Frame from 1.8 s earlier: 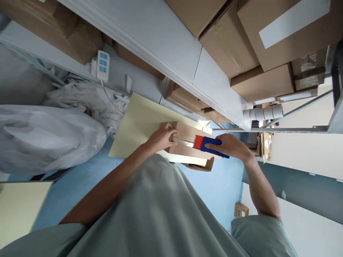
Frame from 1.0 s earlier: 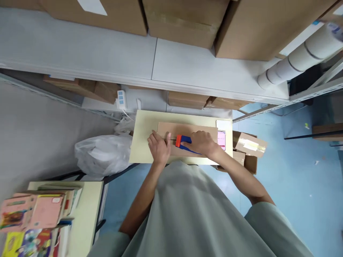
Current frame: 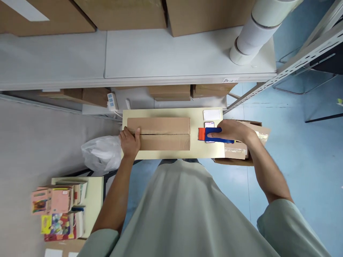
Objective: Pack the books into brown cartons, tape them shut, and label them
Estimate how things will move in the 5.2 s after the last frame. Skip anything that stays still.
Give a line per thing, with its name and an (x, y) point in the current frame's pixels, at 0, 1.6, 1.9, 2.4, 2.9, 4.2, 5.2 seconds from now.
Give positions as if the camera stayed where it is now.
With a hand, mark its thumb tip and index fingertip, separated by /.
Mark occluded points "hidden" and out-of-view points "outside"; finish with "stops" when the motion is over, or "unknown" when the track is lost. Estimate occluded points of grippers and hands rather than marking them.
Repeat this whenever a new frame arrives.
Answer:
brown carton with white labels: (159, 133) (162, 136) (157, 138) (147, 135) (146, 140) (148, 141) (150, 135)
orange and blue tape dispenser: (213, 134) (201, 133) (190, 137) (178, 151) hidden (190, 152) (192, 138)
left hand: (138, 128)/(126, 127) (141, 134)/(138, 133) (134, 137)/(134, 137) (131, 151)/(127, 151) (146, 154)/(132, 144) (178, 146)/(172, 131) (171, 142)/(173, 132)
right hand: (206, 136)/(222, 140) (195, 135)/(203, 140) (186, 132)/(192, 143) (175, 152)/(179, 151) unknown

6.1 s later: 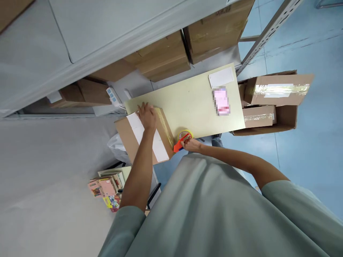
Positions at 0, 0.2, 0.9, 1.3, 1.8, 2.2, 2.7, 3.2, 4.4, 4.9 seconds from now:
brown carton with white labels: (145, 136) (147, 129) (151, 123) (149, 124) (149, 129) (152, 130) (152, 128) (150, 130) (148, 134) (149, 132)
orange and blue tape dispenser: (182, 141) (172, 147) (195, 105) (190, 115) (184, 135) (205, 120) (201, 114) (196, 105) outside outside
left hand: (150, 106)/(147, 103) (170, 115)/(171, 110) (179, 122)/(183, 118) (161, 105)/(153, 97) (174, 121)/(172, 111) (178, 128)/(178, 119) (178, 128)/(178, 119) (179, 128)/(180, 118) (113, 96)/(111, 92) unknown
right hand: (187, 144)/(184, 143) (175, 150)/(172, 150) (199, 107)/(196, 106) (192, 117)/(191, 115) (187, 139)/(183, 138) (207, 124)/(203, 122) unknown

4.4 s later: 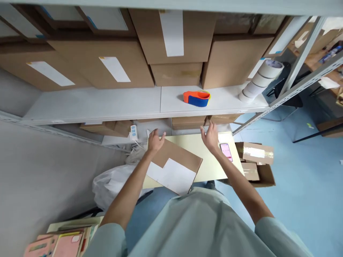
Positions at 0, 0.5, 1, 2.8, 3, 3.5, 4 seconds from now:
brown carton with white labels: (174, 166) (175, 165) (191, 156) (192, 154) stops
right hand: (201, 126)/(207, 121) (207, 156)/(197, 157) (224, 154)/(217, 153) (230, 153)/(226, 151) (234, 142)/(231, 142) (226, 141)/(223, 137) (225, 142)/(222, 138)

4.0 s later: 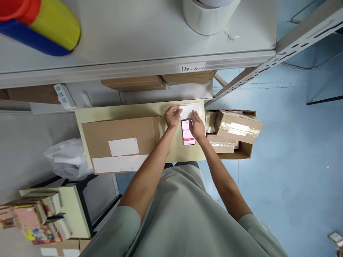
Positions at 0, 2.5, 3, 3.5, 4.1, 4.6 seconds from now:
white adhesive label: (190, 111) (173, 108) (172, 110) (152, 116) (177, 155) (179, 171)
left hand: (182, 109)/(179, 108) (166, 102)/(163, 105) (166, 103)/(161, 106) (143, 114)/(146, 116) (157, 181)/(158, 163) (162, 194)/(162, 190)
right hand: (190, 120)/(189, 112) (180, 103)/(183, 111) (180, 103)/(182, 111) (177, 100)/(180, 113) (176, 160)/(178, 155) (177, 174)/(181, 166)

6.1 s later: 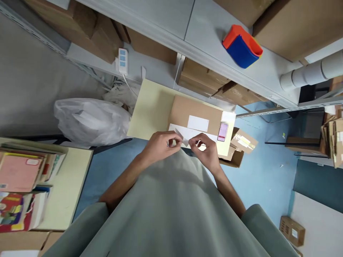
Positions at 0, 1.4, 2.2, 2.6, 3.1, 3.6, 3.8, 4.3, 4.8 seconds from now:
white adhesive label: (184, 139) (185, 129) (200, 133) (205, 136) (205, 135) (196, 124) stops
right hand: (190, 142)/(189, 145) (190, 134)/(190, 138) (189, 147)/(188, 141) (219, 139)/(215, 139) (218, 137)/(213, 141) (207, 127)/(204, 130) (206, 127)/(203, 129) (205, 128)/(204, 128) (199, 133)/(202, 122)

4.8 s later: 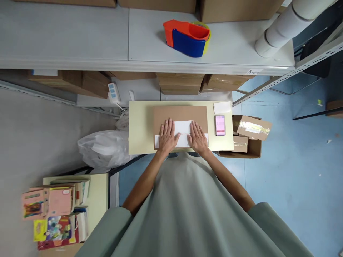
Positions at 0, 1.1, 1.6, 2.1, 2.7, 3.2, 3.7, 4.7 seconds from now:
brown carton with white labels: (181, 127) (180, 126) (181, 135) (184, 144) (279, 170) (261, 146) (265, 148) hidden
left hand: (180, 134)/(175, 121) (150, 142)/(159, 140) (155, 137)/(154, 135) (161, 140)/(159, 141) (253, 167)/(247, 169) (249, 149)/(244, 145) (233, 156)/(228, 154) (125, 243)/(117, 244)
right hand: (187, 135)/(189, 124) (209, 142)/(203, 137) unknown

